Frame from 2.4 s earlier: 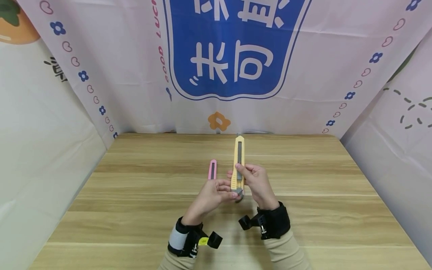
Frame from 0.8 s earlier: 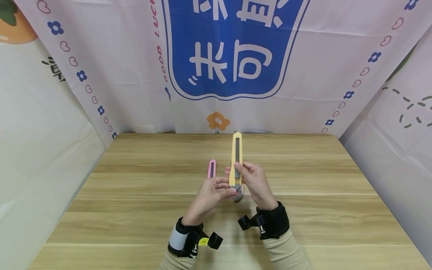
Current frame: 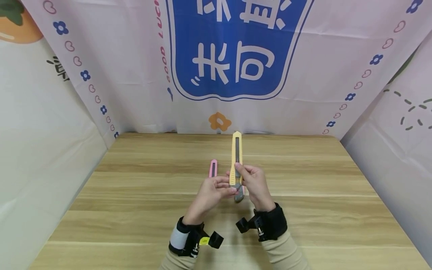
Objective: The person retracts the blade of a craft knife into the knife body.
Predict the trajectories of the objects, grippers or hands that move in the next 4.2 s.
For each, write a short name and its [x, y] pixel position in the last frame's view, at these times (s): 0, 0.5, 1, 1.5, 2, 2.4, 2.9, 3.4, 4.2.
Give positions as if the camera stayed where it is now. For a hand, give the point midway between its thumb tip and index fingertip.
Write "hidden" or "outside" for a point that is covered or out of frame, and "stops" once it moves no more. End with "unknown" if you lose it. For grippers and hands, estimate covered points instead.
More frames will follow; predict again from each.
yellow craft knife: [236, 161] [239, 159] [241, 160] [241, 161] [240, 160] [240, 160] [240, 160] [243, 160] [259, 169]
right hand: [227, 166] [229, 164] [232, 164] [232, 166] [232, 166] [231, 166] [231, 166] [233, 168] [252, 177]

